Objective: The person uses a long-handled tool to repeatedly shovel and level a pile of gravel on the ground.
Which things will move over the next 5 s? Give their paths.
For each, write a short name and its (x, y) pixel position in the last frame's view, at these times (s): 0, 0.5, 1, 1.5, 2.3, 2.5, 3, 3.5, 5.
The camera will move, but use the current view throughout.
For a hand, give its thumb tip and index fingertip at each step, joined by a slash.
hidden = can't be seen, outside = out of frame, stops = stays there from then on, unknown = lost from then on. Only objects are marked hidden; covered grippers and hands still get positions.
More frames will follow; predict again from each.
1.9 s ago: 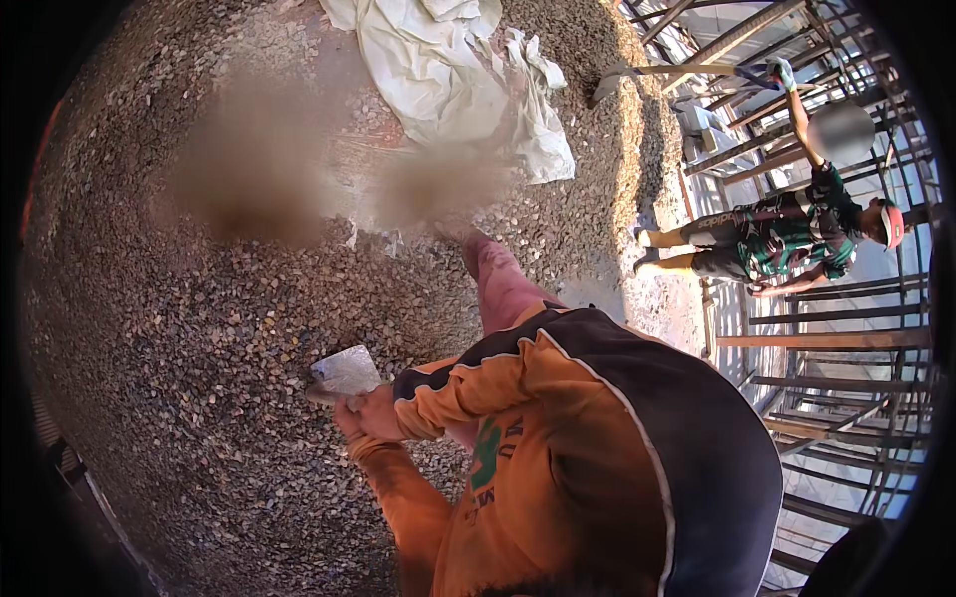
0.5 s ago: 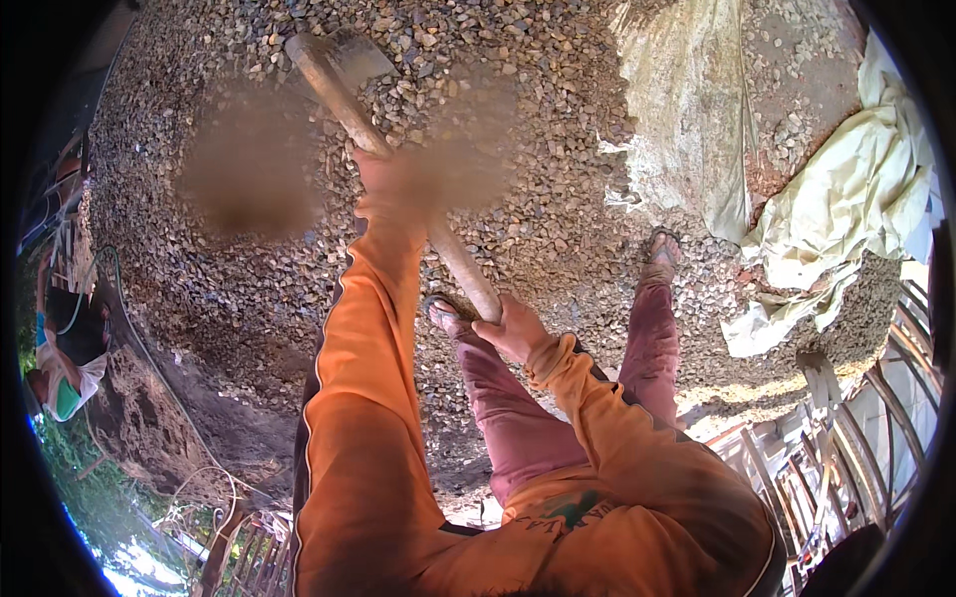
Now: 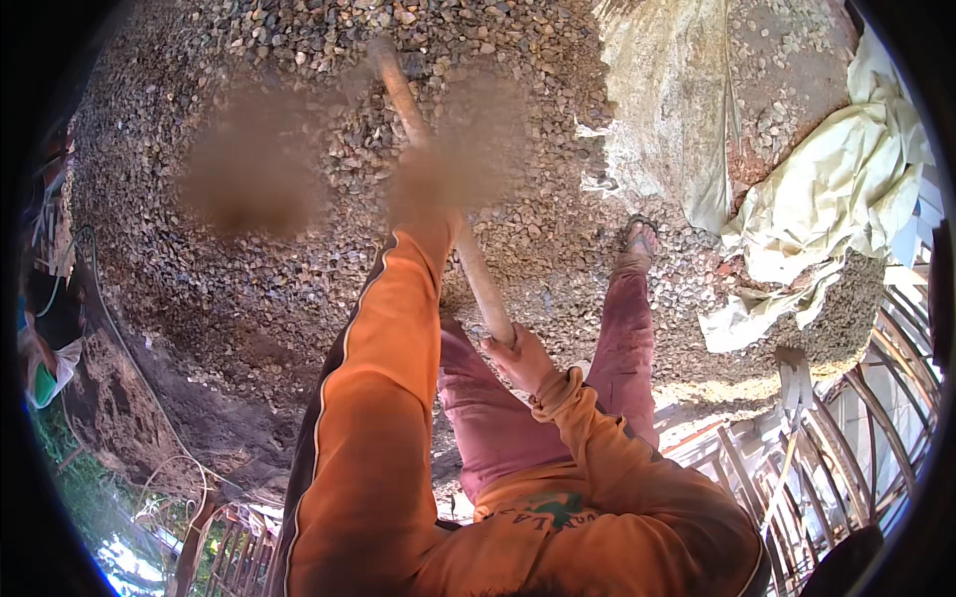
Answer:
wooden-handled hoe with metal blade: (420, 142) (522, 329) (364, 0) outside (542, 323) (520, 266) (503, 15) (524, 207) (485, 243)
left hand: (435, 172)/(413, 160) (544, 346)/(526, 339) outside (421, 13)/(396, 6) (555, 346)/(536, 330) (561, 307)/(535, 288) (493, 1)/outside (565, 217)/(543, 204) (531, 280)/(506, 266)
right hand: (484, 345)/(495, 344) (589, 475)/(607, 460) (440, 157)/(453, 132) (451, 190)/(466, 191) (586, 478)/(601, 453) (601, 452)/(619, 432) (524, 167)/(544, 158) (582, 381)/(602, 379) (575, 429)/(598, 412)

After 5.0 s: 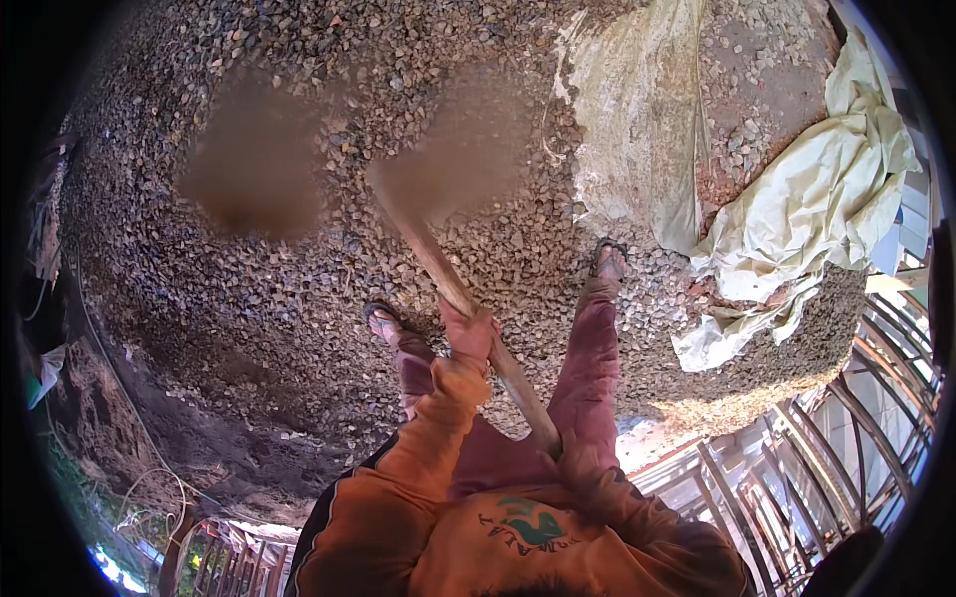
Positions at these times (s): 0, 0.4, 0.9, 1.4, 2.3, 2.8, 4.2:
wooden-handled hoe with metal blade: (441, 272) (377, 95) (449, 248) (476, 296) (522, 362) (313, 173) (446, 212)
left hand: (486, 308)/(461, 293) (389, 78)/(366, 74) (469, 252)/(447, 247) (509, 320)/(486, 309) (542, 369)/(522, 359) (344, 181)/(321, 181) (459, 228)/(439, 225)
right hand: (537, 452)/(560, 435) (421, 251)/(438, 237) (498, 409)/(516, 396) (558, 470)/(575, 452) (557, 501)/(581, 488) (439, 334)/(445, 312) (501, 377)/(516, 365)

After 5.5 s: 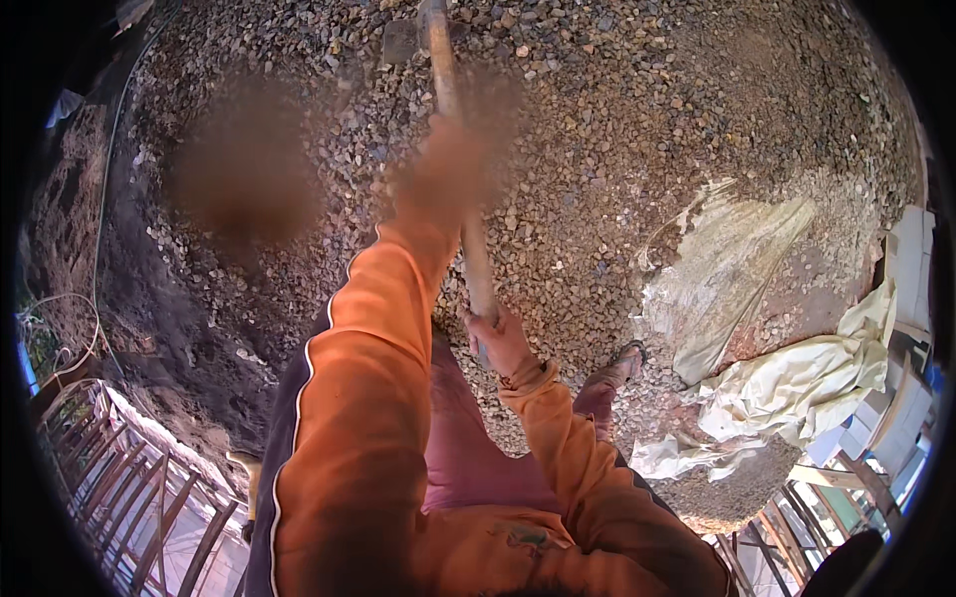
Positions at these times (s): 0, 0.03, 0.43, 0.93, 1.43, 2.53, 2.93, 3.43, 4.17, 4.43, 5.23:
wooden-handled hoe with metal blade: (451, 127) (454, 128) (464, 316) (484, 286) (461, 17) (536, 441) (549, 86) (589, 56) (537, 423) (562, 290) (620, 181)
left hand: (472, 138)/(444, 126) (472, 145)/(446, 133) (518, 332)/(503, 322) (523, 319)/(501, 303) (482, 33)/(465, 13) (545, 456)/(533, 442) (574, 154)/(541, 109) (574, 79)/(562, 51) (545, 446)/(528, 430) (579, 338)/(565, 315) (609, 203)/(597, 181)
right hand: (469, 319)/(471, 320) (473, 324)/(476, 327) (526, 473)/(538, 470) (547, 467)/(565, 449) (471, 176)/(480, 173) (568, 511)/(578, 512) (545, 292)/(560, 279) (543, 182)/(538, 188) (562, 533)/(569, 528) (566, 462)/(577, 448) (580, 320)/(575, 329)

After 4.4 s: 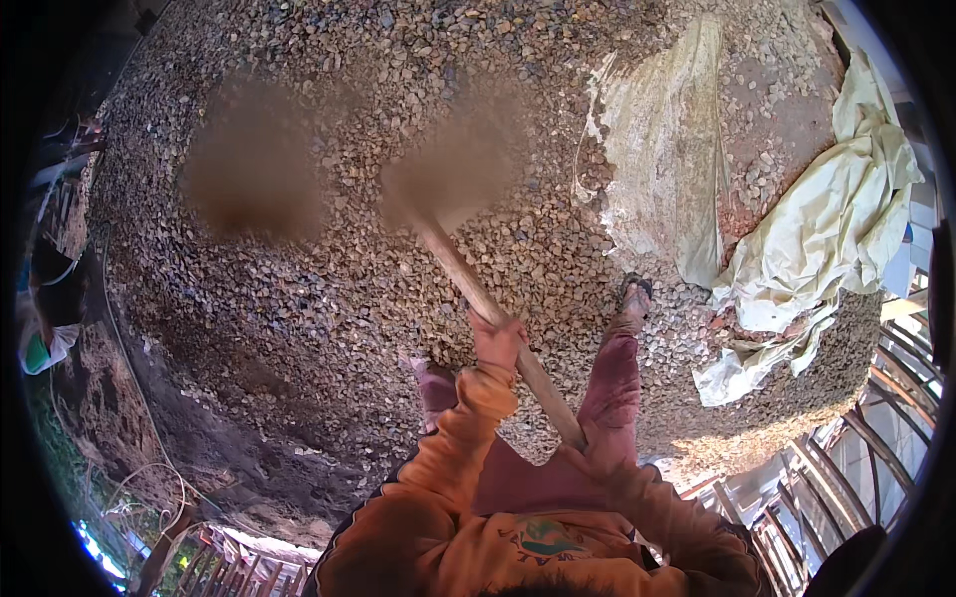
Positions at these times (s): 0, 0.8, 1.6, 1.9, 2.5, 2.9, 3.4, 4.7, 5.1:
wooden-handled hoe with metal blade: (468, 284) (466, 146) (489, 197) (496, 196) (475, 362) (309, 195) (458, 342) (493, 326) (482, 347)
left hand: (511, 319)/(487, 304) (482, 169)/(459, 158) (527, 230)/(503, 214) (529, 215)/(510, 202) (525, 398)/(499, 387) (327, 206)/(311, 204) (488, 356)/(468, 350) (505, 347)/(489, 340) (525, 371)/(503, 360)
right hand: (560, 450)/(574, 429) (496, 303)/(509, 311) (559, 363)/(578, 349) (539, 342)/(553, 342) (566, 511)/(587, 490) (390, 332)/(399, 311) (537, 470)/(552, 452) (542, 468)/(560, 459) (575, 488)/(591, 473)

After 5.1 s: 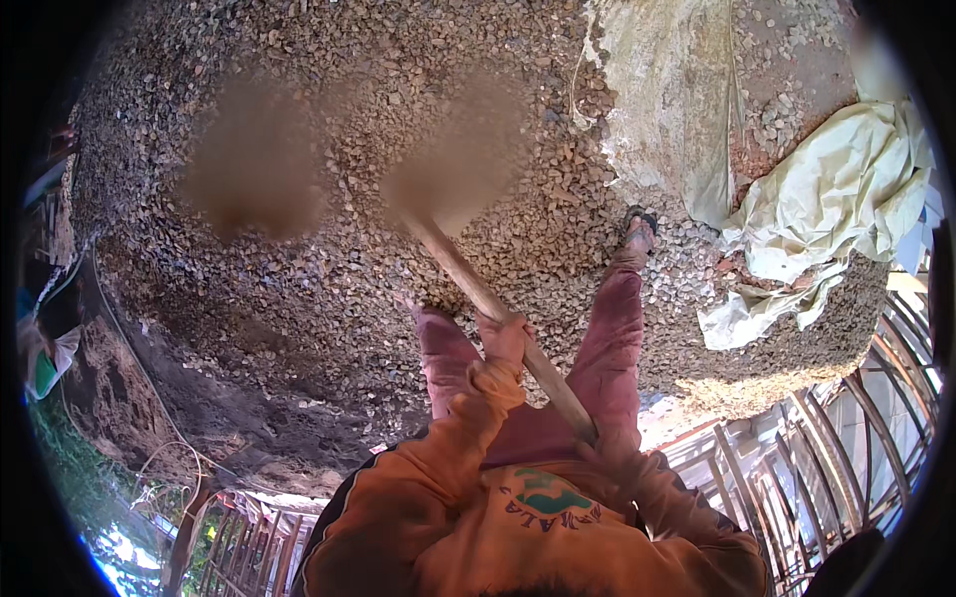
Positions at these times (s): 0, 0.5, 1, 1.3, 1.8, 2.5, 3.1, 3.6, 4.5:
wooden-handled hoe with metal blade: (474, 288) (431, 148) (525, 333) (471, 125) (585, 323) (557, 313) (495, 258) (435, 300) (419, 348)
left hand: (520, 312)/(497, 300) (455, 168)/(443, 166) (557, 356)/(537, 346) (502, 158)/(484, 149) (603, 361)/(591, 352) (584, 343)/(568, 329) (518, 265)/(507, 263) (481, 312)/(464, 308) (465, 356)/(456, 354)
right hand: (574, 440)/(590, 423) (491, 302)/(511, 297) (597, 477)/(613, 461) (538, 294)/(554, 288) (606, 477)/(618, 472) (600, 455)/(619, 447) (547, 388)/(563, 386) (546, 424)/(563, 410) (543, 445)/(561, 426)

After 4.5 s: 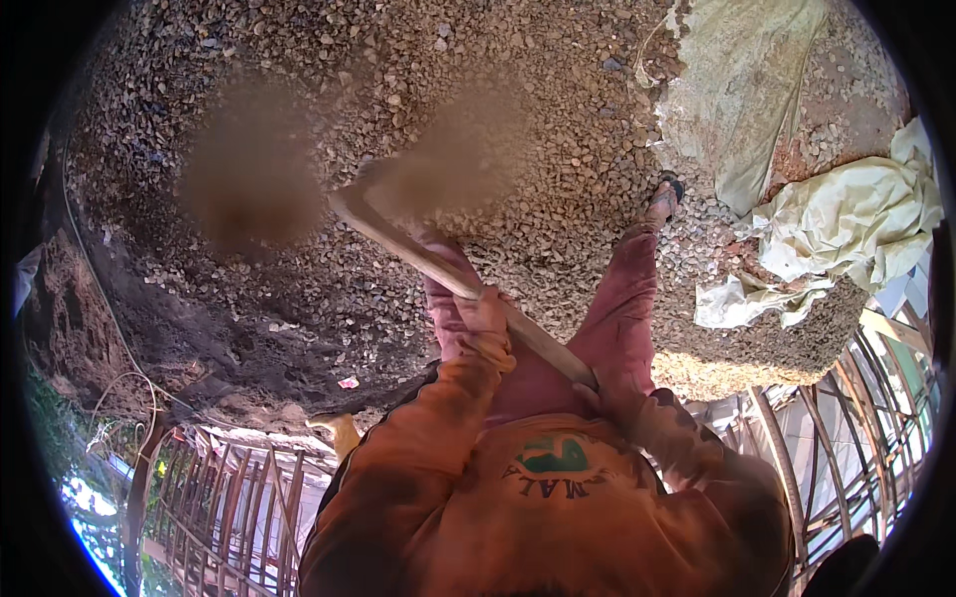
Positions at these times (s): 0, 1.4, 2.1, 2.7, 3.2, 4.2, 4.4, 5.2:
wooden-handled hoe with metal blade: (441, 270) (581, 293) (603, 260) (510, 239) (522, 206) (485, 190) (501, 226) (525, 396)
left hand: (489, 285)/(477, 282) (596, 324)/(587, 320) (611, 293)/(598, 280) (534, 256)/(511, 249) (513, 235)/(486, 218) (284, 258)/(281, 243) (345, 246)/(347, 237) (475, 367)/(472, 362)
right hand: (574, 389)/(590, 370) (631, 438)/(643, 434) (631, 404)/(639, 402) (588, 363)/(601, 353) (606, 342)/(624, 330) (518, 270)/(537, 257) (504, 292)/(516, 285) (492, 420)/(498, 413)

